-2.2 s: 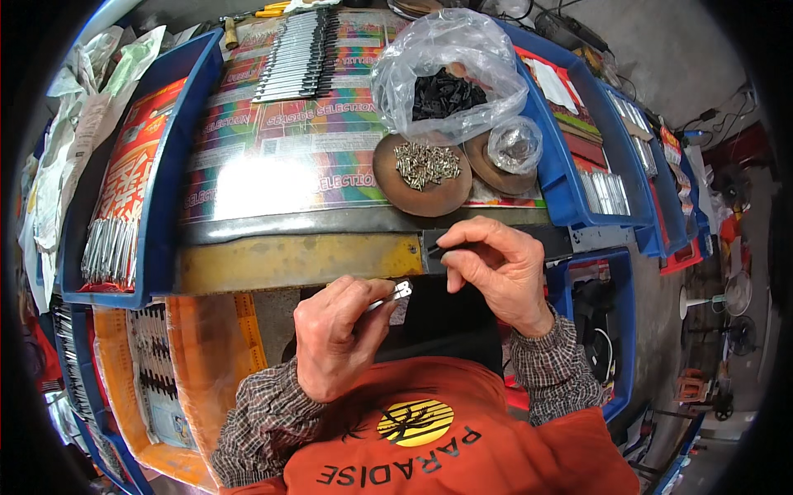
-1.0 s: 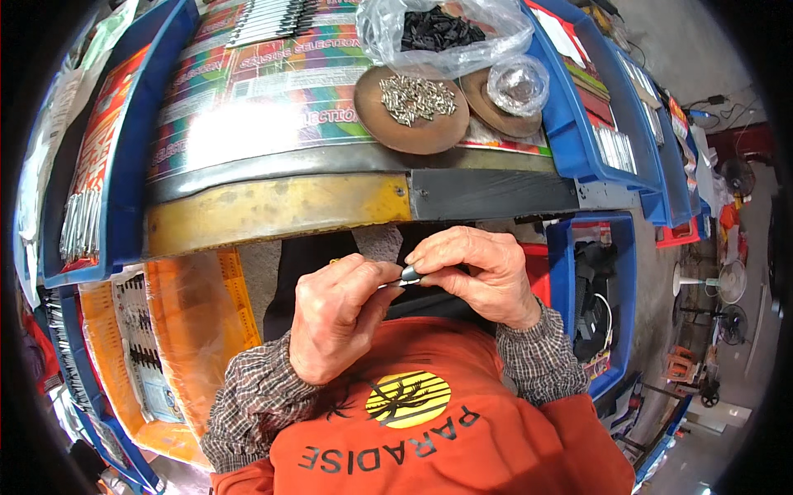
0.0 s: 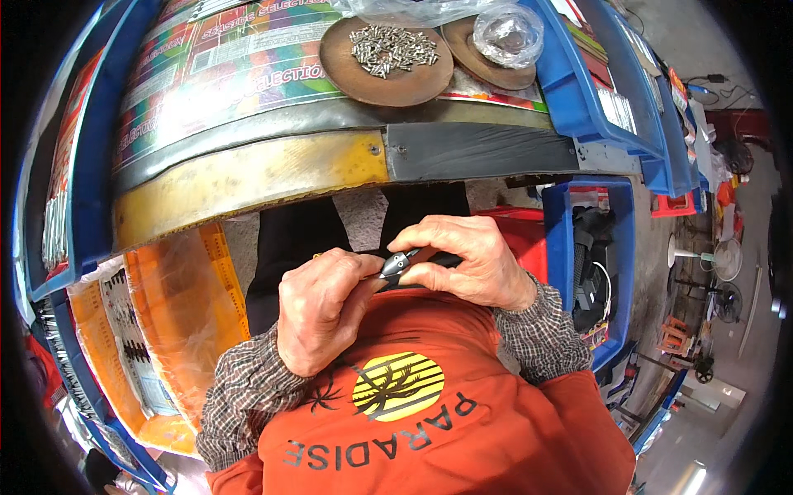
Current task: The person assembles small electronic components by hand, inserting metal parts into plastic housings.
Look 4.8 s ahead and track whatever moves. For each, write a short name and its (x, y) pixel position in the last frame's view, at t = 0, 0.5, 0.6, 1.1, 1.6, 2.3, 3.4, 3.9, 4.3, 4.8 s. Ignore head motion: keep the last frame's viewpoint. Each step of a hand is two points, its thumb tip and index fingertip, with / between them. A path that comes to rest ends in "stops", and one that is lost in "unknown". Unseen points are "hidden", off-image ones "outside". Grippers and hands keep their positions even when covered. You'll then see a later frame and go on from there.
black plastic housing: (398, 264) (392, 276) (393, 278) (395, 286) (396, 280) (397, 272) (346, 209) (354, 216) (370, 229) (377, 249)
left hand: (371, 284)/(377, 268) (376, 290)/(375, 277) (376, 292)/(375, 278) (382, 298)/(379, 285) (382, 291)/(380, 280) (379, 282)/(381, 267) (326, 228)/(319, 212) (332, 238)/(327, 220) (345, 248)/(345, 228) (363, 264)/(364, 245)
right hand: (405, 276)/(399, 245) (396, 284)/(393, 267) (396, 284)/(394, 266) (396, 292)/(394, 277) (399, 287)/(396, 270) (397, 280)/(394, 259) (406, 126)/(419, 76) (418, 116)/(420, 100) (385, 207)/(393, 188) (383, 249)/(388, 230)

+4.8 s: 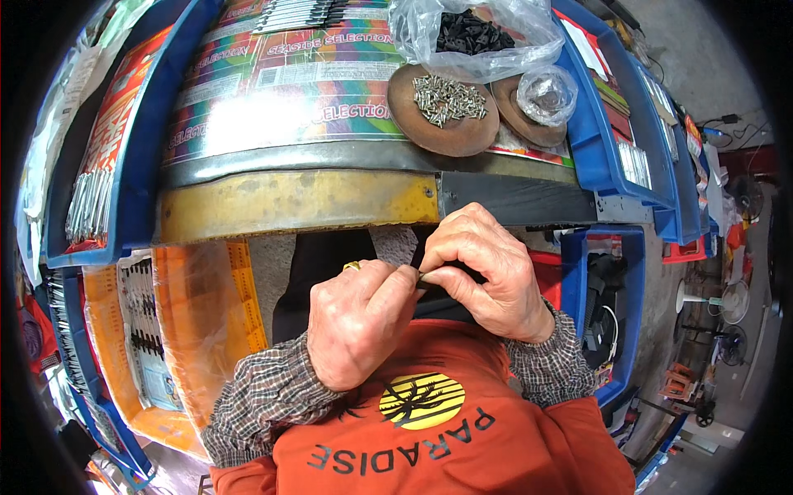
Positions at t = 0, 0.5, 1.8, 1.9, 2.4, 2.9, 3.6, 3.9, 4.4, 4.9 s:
black plastic housing: (419, 280) (421, 279) (427, 281) (428, 279) (426, 281) (420, 249) (390, 242) (392, 248) (393, 253) (402, 264)
left hand: (402, 292)/(407, 275) (400, 291)/(408, 272) (405, 298)/(416, 271) (404, 294)/(413, 272) (404, 291)/(413, 269) (390, 268)/(396, 250) (369, 263)/(372, 246) (370, 267)/(374, 253) (374, 273)/(373, 257) (385, 282)/(387, 264)
right hand: (425, 281)/(433, 264) (433, 280)/(436, 264) (425, 279)/(417, 274) (426, 278)/(418, 273) (429, 273)/(418, 273) (451, 193)/(460, 171) (429, 164)/(444, 126) (432, 161)/(449, 133) (450, 165)/(459, 160) (417, 264)/(425, 255)

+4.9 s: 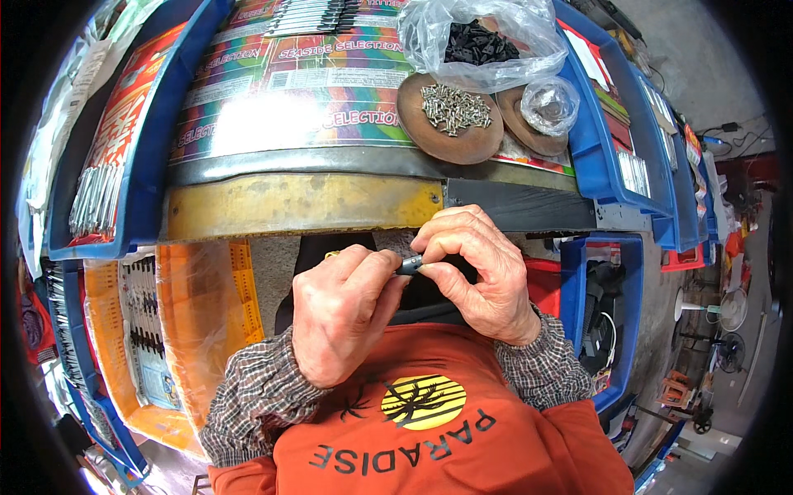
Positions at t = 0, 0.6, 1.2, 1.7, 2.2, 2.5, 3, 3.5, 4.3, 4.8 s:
pair of silver metal strips: hidden hidden (288, 93) (289, 69) (291, 49) (292, 38) stops
black plastic housing: (410, 265) (409, 262) (310, 81) (325, 38) (340, 39) (331, 35) stops
left hand: (390, 284)/(393, 266) (387, 279)/(395, 260) (287, 96)/(289, 83) (305, 46)/(312, 37) (319, 39)/(323, 35) (321, 84)/(327, 76) (127, 165)/(127, 150) (136, 178)/(138, 161) (109, 179)/(110, 167) (99, 160)/(96, 161)
right hand: (422, 267)/(431, 258) (423, 282)/(422, 263) (450, 214)/(457, 203) (443, 219)/(451, 209) (453, 217)/(456, 208) (458, 213)/(460, 206) (457, 209)/(460, 202) (462, 217)/(464, 210) (591, 204)/(599, 202) (606, 150)/(603, 142)

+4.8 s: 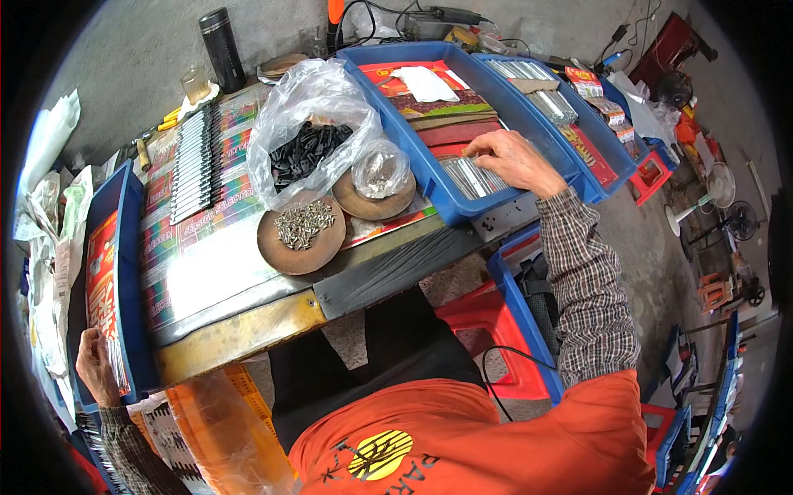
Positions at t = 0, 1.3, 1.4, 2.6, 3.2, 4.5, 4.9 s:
silver metal strip: hidden (280, 325) (287, 320) (320, 347) (322, 342) (318, 329) (305, 324)
silver metal strip: hidden (446, 254) (436, 260) (330, 346) (332, 340) (322, 332) (308, 328)
left hand: (99, 336)/(97, 336) (276, 341)/(274, 330) (290, 340)/(288, 328) (319, 356)/(325, 345) (323, 350)/(329, 342) (321, 341)/(310, 331) (303, 338)/(296, 328)
right hand: (475, 159)/(472, 153) (441, 221)/(444, 225) (428, 245)/(432, 250) (333, 364)/(306, 329) (336, 358)/(308, 325) (320, 333)/(319, 322) (325, 165)/(333, 159)

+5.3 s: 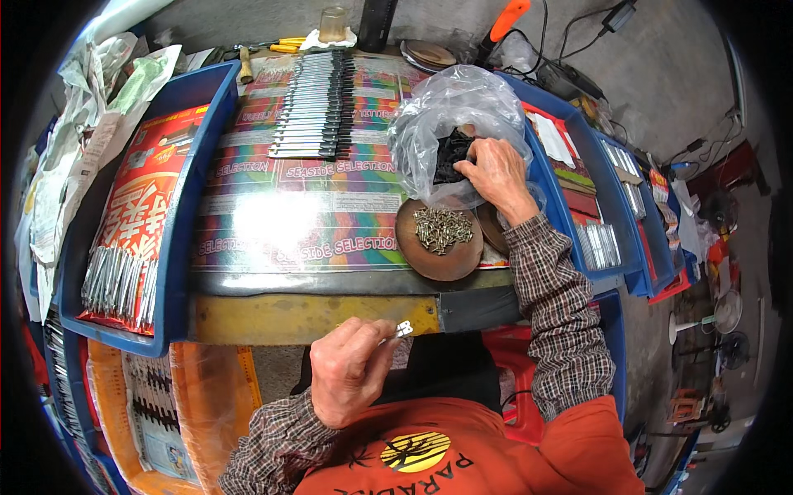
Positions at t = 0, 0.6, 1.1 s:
silver metal strip: (400, 327) (402, 330) (421, 350)
silver metal strip: (403, 333) (404, 335) (424, 355)
black plastic housing: hidden (465, 163) (449, 334)
left hand: (390, 339)/(391, 331) (390, 342)/(391, 334) (408, 364)/(413, 352)
right hand: (458, 163)/(474, 157) (463, 169)/(467, 162) (454, 341)/(449, 328)

